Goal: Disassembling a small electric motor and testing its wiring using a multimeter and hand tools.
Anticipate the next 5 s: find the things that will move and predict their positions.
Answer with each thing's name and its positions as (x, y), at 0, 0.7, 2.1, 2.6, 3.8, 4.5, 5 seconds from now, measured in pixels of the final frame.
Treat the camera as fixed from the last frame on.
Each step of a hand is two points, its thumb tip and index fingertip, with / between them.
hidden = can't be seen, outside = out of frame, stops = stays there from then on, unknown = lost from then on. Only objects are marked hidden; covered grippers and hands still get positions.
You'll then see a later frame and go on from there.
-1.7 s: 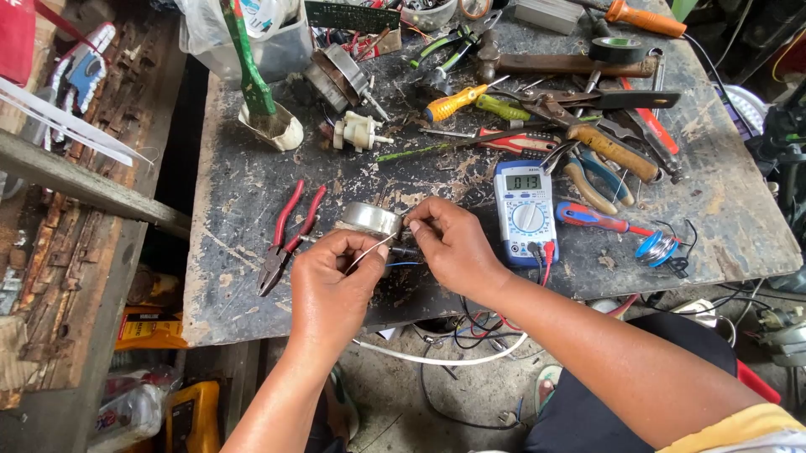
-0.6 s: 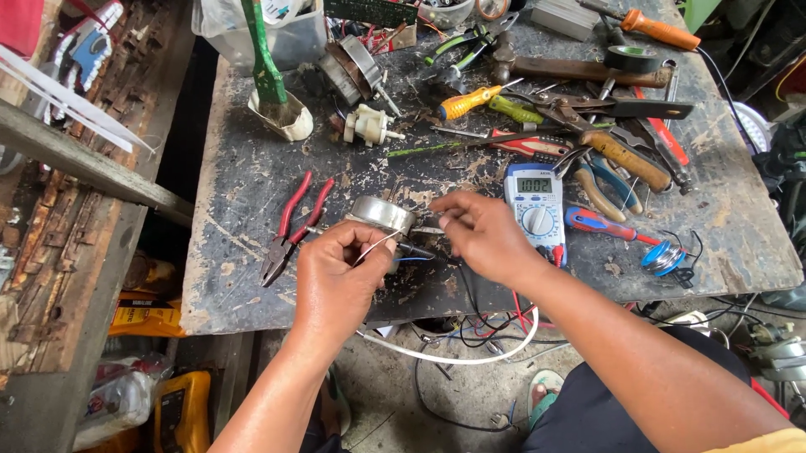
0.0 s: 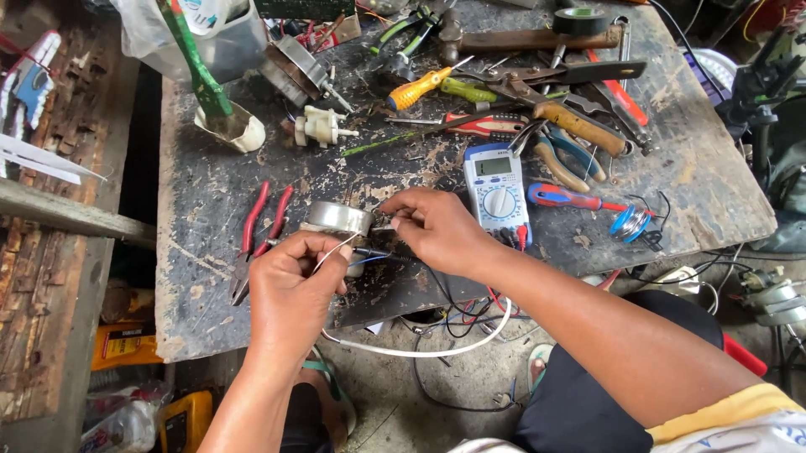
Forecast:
black multimeter probe: (393, 255) (389, 256) (382, 246) stops
left hand: (343, 252)/(348, 255) (344, 250)/(346, 254) (350, 247)/(355, 250) (332, 252)/(338, 251) (334, 266)/(342, 266) (297, 247)/(305, 245) (295, 244)/(309, 246)

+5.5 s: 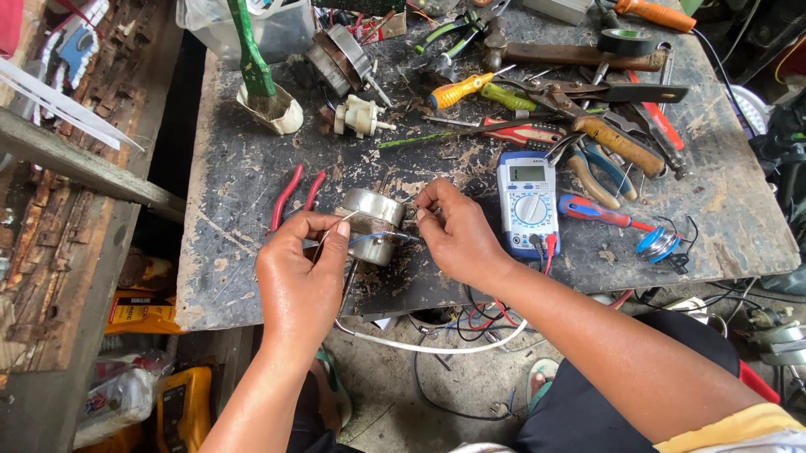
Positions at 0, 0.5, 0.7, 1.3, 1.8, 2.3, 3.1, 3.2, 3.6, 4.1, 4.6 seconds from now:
red multimeter probe: hidden hidden hidden hidden hidden hidden (483, 129) (473, 143) (433, 196) (440, 207) (447, 219)
black multimeter probe: (405, 237) (405, 236) (407, 236) (409, 236) (410, 236) (410, 236) (437, 186) (437, 189) (437, 199) (436, 212) (435, 226)
left hand: (336, 223)/(344, 227) (323, 221)/(334, 222) (329, 232)/(355, 220) (358, 239)/(369, 211) (365, 240)/(367, 210) (375, 245)/(373, 213) (291, 289)/(307, 249) (296, 304)/(319, 268) (297, 322)/(290, 303) (374, 289)/(309, 220) (361, 270)/(334, 198)
right hand: (426, 218)/(419, 212) (425, 216)/(418, 211) (425, 215)/(419, 210) (424, 213)/(419, 209) (424, 215)/(417, 210) (425, 213)/(418, 209) (440, 157)/(456, 141) (439, 153)/(459, 135) (404, 199)/(395, 186) (399, 220)/(396, 194) (444, 218)/(432, 204)

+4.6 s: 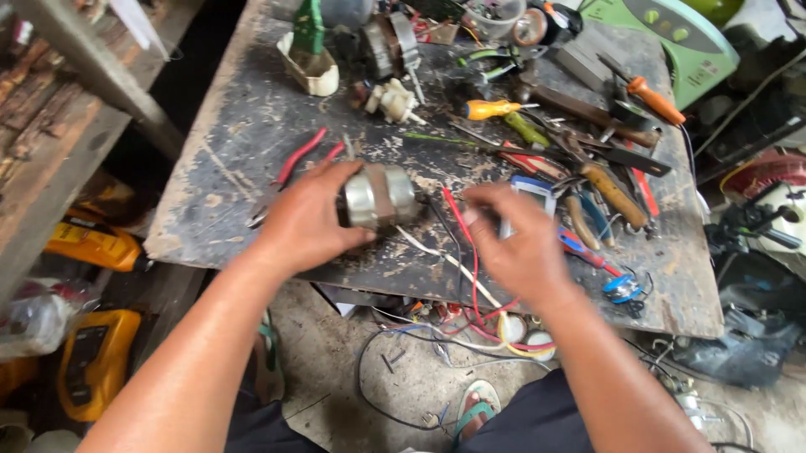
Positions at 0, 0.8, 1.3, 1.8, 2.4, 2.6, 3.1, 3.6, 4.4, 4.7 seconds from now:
small silver electric motor with white cable: (378, 198) (351, 184) (360, 179) (372, 176) (368, 181) (365, 179) (359, 179) stops
yellow-handled screwdriver: (492, 109) (492, 109) (492, 109) (492, 109) (543, 87) (519, 168) (470, 192) (472, 186) (468, 196) (465, 197)
left hand: (371, 241)/(361, 166) (345, 218)/(348, 152) (347, 201)/(347, 166) (352, 202)/(347, 193) (331, 198)/(334, 191) (338, 199)/(333, 193) (339, 194)/(340, 192) stops
right hand: (466, 212)/(460, 196) (594, 249)/(597, 238) (572, 248)/(562, 218) (510, 151)/(510, 139) (530, 95)/(548, 72) (519, 176)/(553, 155) (472, 198)/(494, 180) (473, 194)/(495, 172) (471, 202)/(479, 187) (472, 193)/(465, 194)

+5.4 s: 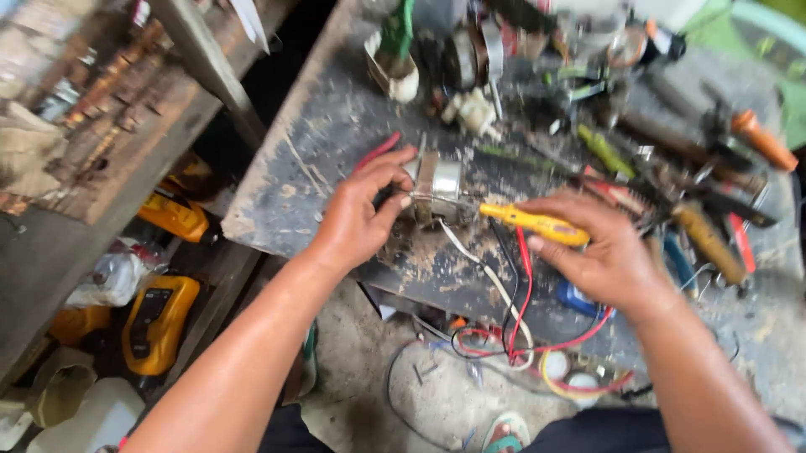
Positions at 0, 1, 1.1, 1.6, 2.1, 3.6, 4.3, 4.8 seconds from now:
yellow-handled screwdriver: (534, 223) (502, 215) (500, 215) (487, 213) hidden (504, 238) stops
left hand: (406, 198)/(411, 199) (406, 204)/(408, 204) (406, 204)/(409, 201) (406, 203)/(407, 196) (406, 205)/(412, 198) (404, 181)/(406, 184) (403, 189)/(411, 173) (406, 201)/(409, 187)
right hand: (530, 243)/(521, 206) (529, 226)/(531, 212) (514, 225)/(520, 192) (499, 215)/(498, 199) (480, 206)/(489, 208) (472, 195)/(468, 214) (441, 222)/(437, 217) (447, 203)/(444, 203)

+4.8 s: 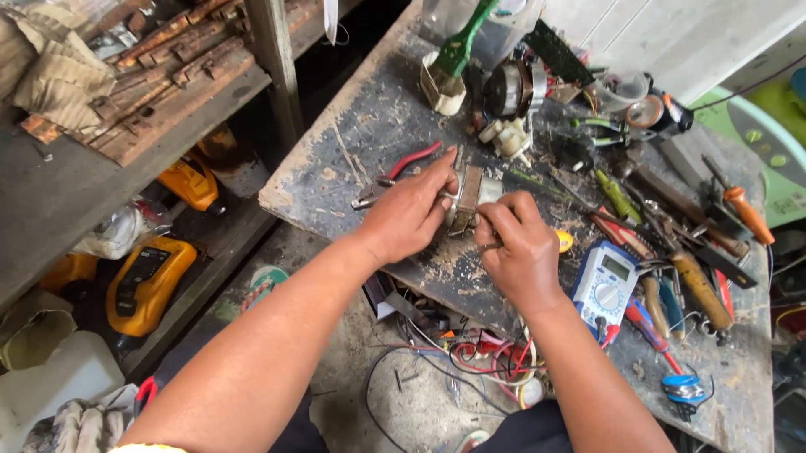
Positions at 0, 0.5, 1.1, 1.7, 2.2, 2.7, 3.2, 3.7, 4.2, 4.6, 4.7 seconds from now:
small silver electric motor with white cable: (471, 199) (474, 205) (474, 205) (481, 197) (474, 202) (474, 202) (472, 205) (473, 201) (462, 216) (462, 209) (465, 207)
blue and white digital multimeter: (603, 291) (603, 291) (603, 291) (603, 291) (603, 291) (608, 299) (628, 302) (611, 297) (612, 289) stops
left hand: (448, 205)/(454, 193) (289, 146)/(300, 137) (322, 174)/(328, 170) (528, 203)/(528, 199) (534, 200)/(536, 181) (456, 202)/(452, 169) (441, 208)/(437, 172) (444, 216)/(442, 180) (440, 241)/(425, 204) (439, 254)/(450, 189) (444, 254)/(446, 185)
right hand: (483, 215)/(481, 214) (495, 221)/(491, 223) (526, 217)/(524, 219) (545, 227)/(544, 213) (558, 229)/(550, 219) (578, 298)/(636, 268) (613, 337)/(677, 289) (590, 321)/(638, 306) (682, 313)/(678, 305) (470, 413)/(478, 422) (466, 407)/(468, 396)

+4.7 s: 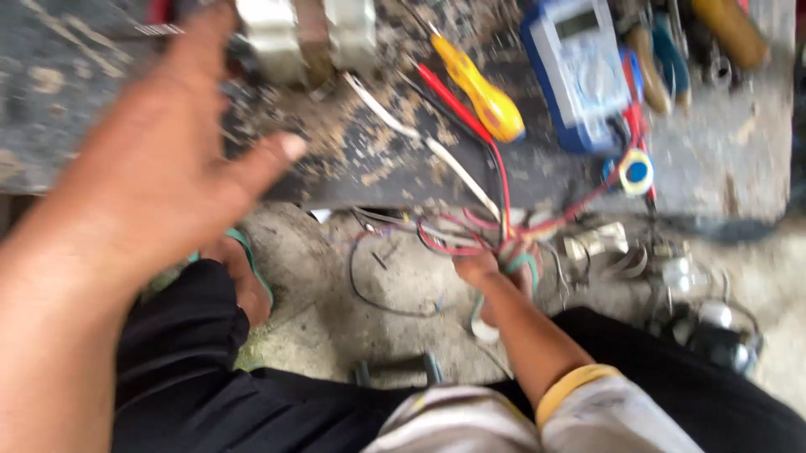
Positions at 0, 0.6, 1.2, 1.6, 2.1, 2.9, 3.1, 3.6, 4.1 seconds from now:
small silver electric motor with white cable: (307, 35) (303, 32) (303, 27) (302, 29) (312, 31) outside (334, 36) (329, 22) outside
blue spool of solder wire: (631, 171) (631, 171) (631, 171) (684, 184) (704, 167) (739, 137) stops
left hand: (294, 147)/(230, 6) (307, 125)/outside (310, 106)/outside (308, 113)/outside (304, 117)/outside outside outside outside outside
right hand: (455, 251)/(454, 238) (479, 318)/(468, 303) (673, 155)/(665, 136) (666, 207)/(680, 192) (689, 108)/(691, 82) (645, 17)/outside (518, 112)/(473, 44) outside (476, 84)/(485, 64)

